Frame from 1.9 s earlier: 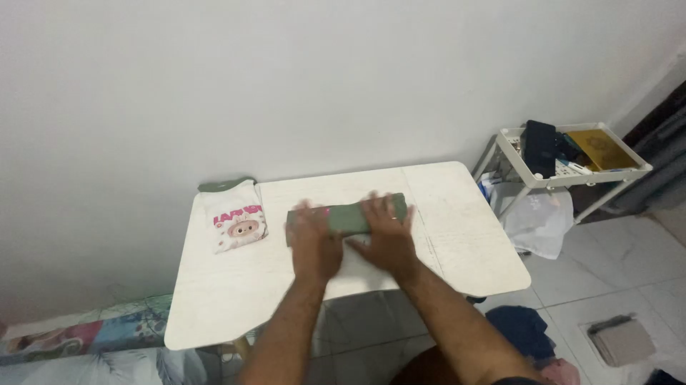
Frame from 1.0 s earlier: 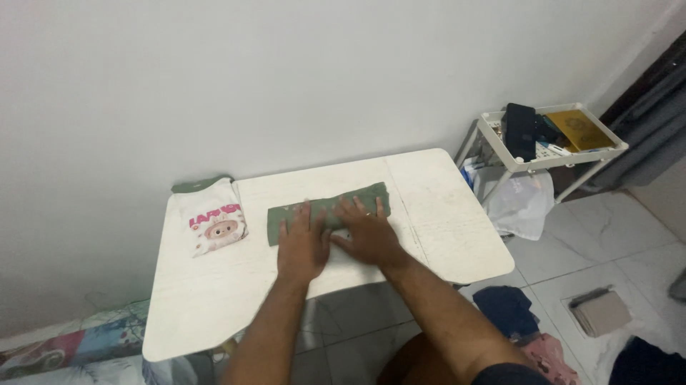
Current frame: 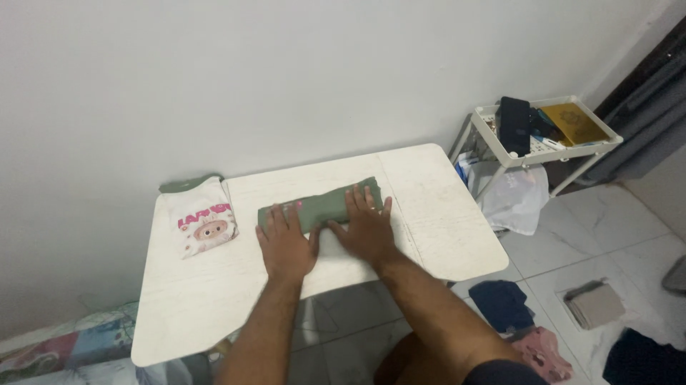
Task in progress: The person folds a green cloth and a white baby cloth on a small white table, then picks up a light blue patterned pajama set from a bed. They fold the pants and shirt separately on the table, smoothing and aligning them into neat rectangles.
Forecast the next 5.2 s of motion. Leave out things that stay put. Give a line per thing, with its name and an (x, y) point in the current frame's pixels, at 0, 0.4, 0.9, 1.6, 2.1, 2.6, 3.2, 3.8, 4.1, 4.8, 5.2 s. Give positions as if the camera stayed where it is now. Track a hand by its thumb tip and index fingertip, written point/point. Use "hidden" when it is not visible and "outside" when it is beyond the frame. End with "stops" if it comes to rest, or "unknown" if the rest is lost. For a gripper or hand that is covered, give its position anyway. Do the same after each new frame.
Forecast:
olive green cloth: (320, 207) (320, 207) (315, 209) (312, 215) (319, 209) (314, 215) (302, 207) (309, 234) (317, 241) (346, 218) (337, 217)
white baby shirt with pink print and green collar: (200, 216) (200, 216) (200, 216) (200, 216) (200, 216) (200, 216) (200, 216) (200, 216) (215, 214) (240, 240) (248, 228)
left hand: (319, 225)/(292, 208) (321, 223)/(299, 206) (291, 230)/(243, 209) (278, 201)/(273, 187) (333, 227)/(335, 222) (309, 243)/(304, 229) (295, 215)/(279, 202) (285, 226)/(262, 213) (239, 239)/(231, 225) (283, 246)/(276, 239) (214, 223)/(222, 222)
right hand: (325, 222)/(346, 194) (323, 223)/(340, 196) (332, 219)/(351, 192) (346, 220)/(352, 197) (349, 223)/(352, 196) (337, 236)/(326, 214) (343, 196)/(339, 201) (314, 224)/(327, 206) (328, 239)/(343, 207) (361, 216)/(374, 200) (348, 215)/(362, 198)

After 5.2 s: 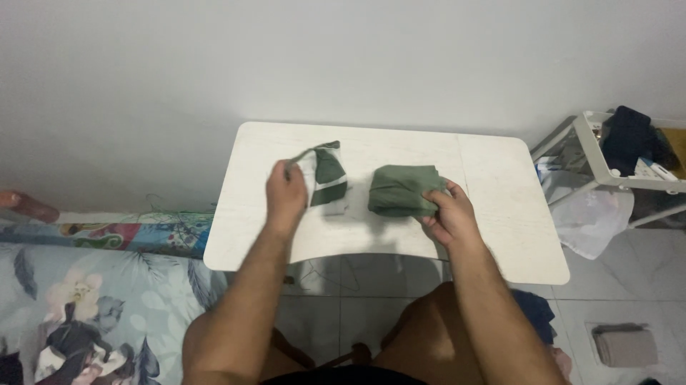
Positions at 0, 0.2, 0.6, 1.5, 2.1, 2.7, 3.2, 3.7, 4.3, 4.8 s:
olive green cloth: (406, 190) (389, 175) (356, 148) (338, 149) (347, 148) (299, 184) hidden hidden hidden hidden
white baby shirt with pink print and green collar: (319, 178) (310, 179) (318, 178) (307, 168) (271, 171) (247, 168) (299, 180) (327, 198) (340, 193) (344, 188)
left hand: (294, 165)/(298, 166) (278, 169)/(286, 170) (293, 166)/(297, 165) (319, 177)/(300, 150) (258, 168)/(240, 143) (238, 162)/(218, 131) (341, 197)/(344, 178) (317, 191)/(300, 176) (335, 188)/(317, 171) (353, 186)/(343, 163)
right hand: (420, 191)/(435, 178) (405, 179)/(421, 164) (366, 154)/(383, 130) (343, 155)/(354, 134) (355, 153)/(372, 133) (318, 186)/(335, 157) (368, 181)/(373, 164) (351, 196)/(342, 168) (343, 198)/(355, 175) (356, 192)/(364, 168)

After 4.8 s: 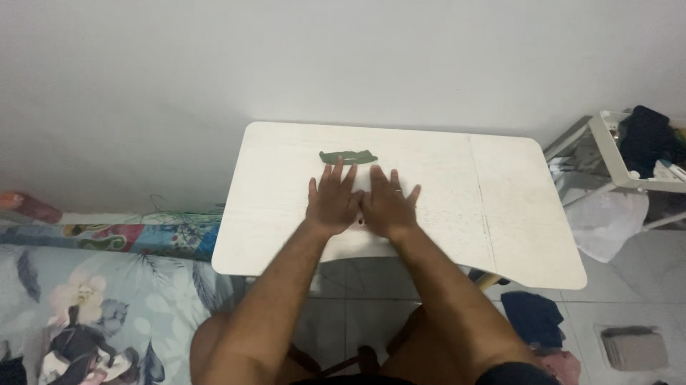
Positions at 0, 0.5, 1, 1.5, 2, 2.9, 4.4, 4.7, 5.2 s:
white baby shirt with pink print and green collar: (350, 190) (354, 191) (360, 217) (462, 327) outside outside hidden hidden hidden
left hand: (360, 189)/(350, 165) (356, 186)/(334, 165) (361, 259)/(364, 228) outside/(496, 354) outside outside (404, 358)/(414, 317) (287, 319)/(298, 285) (202, 323)/(188, 309)
right hand: (363, 194)/(371, 170) (359, 197)/(374, 171) (390, 235)/(395, 244) (477, 323)/(464, 308) outside outside (422, 338)/(431, 313) (306, 312)/(306, 280) (290, 318)/(295, 315)

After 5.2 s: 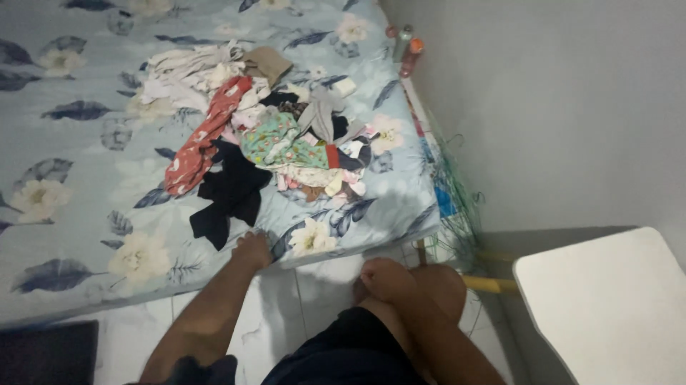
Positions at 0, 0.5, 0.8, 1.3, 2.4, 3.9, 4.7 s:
light blue patterned pajama pants: (277, 143) (277, 143) (277, 143) (142, 276) (145, 313) (156, 223) (189, 283)
small pink garment: hidden hidden hidden hidden hidden (63, 202) (302, 251)
left hand: (275, 253)/(262, 236) (277, 241)/(270, 226) (278, 221)/(277, 199) (213, 239)/(205, 233) (166, 262)/(155, 256) outside (265, 237)/(266, 234)
right hand: (363, 273)/(366, 271) (333, 259)/(340, 254) (347, 272)/(355, 273) (321, 251)/(326, 248) (311, 254)/(319, 254) (330, 239)/(327, 238) (306, 259)/(293, 229)

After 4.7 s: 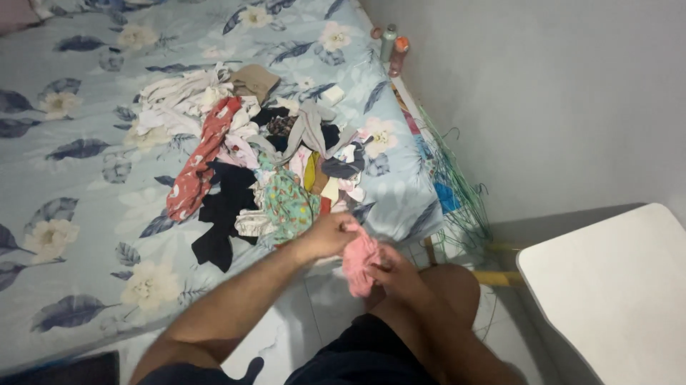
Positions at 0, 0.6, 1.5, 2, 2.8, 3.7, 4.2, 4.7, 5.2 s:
light blue patterned pajama pants: (289, 201) (285, 200) (367, 263) (366, 246) (361, 244) (422, 210) outside outside outside
light blue patterned pajama shirt: (266, 160) (266, 160) (266, 160) (266, 160) (278, 169) (373, 129) outside outside outside
small pink garment: (361, 260) (227, 143) (227, 143) (227, 143) (227, 143) (227, 143) (227, 143) hidden hidden
left hand: (358, 226)/(360, 225) (307, 216)/(295, 216) (301, 183)/(290, 180) (281, 168)/(270, 169) (263, 166)/(266, 166) (380, 51)/(388, 43) outside outside outside
right hand: (363, 271)/(375, 240) (366, 279)/(369, 269) (394, 252)/(385, 250) (395, 245)/(385, 244) (385, 242)/(377, 243) (417, 185)/(436, 151) (664, 257)/(650, 263) outside unknown

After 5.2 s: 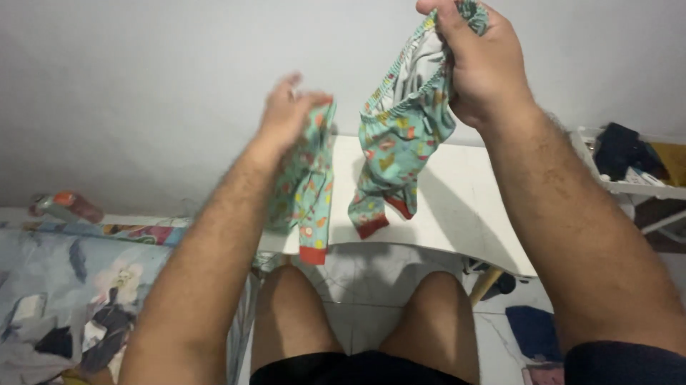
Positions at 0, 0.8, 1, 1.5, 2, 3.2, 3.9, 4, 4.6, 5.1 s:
light blue patterned pajama pants: (400, 134) (428, 150) (423, 155) (433, 146) (438, 164) (431, 136) (398, 192) (399, 195) (421, 193) (431, 197)
light blue patterned pajama shirt: (303, 180) (328, 191) (328, 191) (328, 191) (328, 191) (328, 191) (366, 137) (346, 139) (337, 143) (377, 136)
left hand: (321, 100)/(297, 79) (389, 132)/(382, 118) (389, 118)/(370, 105) (382, 73)/(378, 59) (394, 117)/(370, 95) unknown
right hand: (441, 3)/(427, 10) (515, 92)/(491, 73) (507, 118)/(485, 98) (546, 120)/(518, 138) (530, 125)/(533, 132) (505, 121)/(507, 141) (442, 206)/(447, 179) (430, 210)/(437, 183) (442, 203)/(460, 182) (456, 206)/(474, 185)

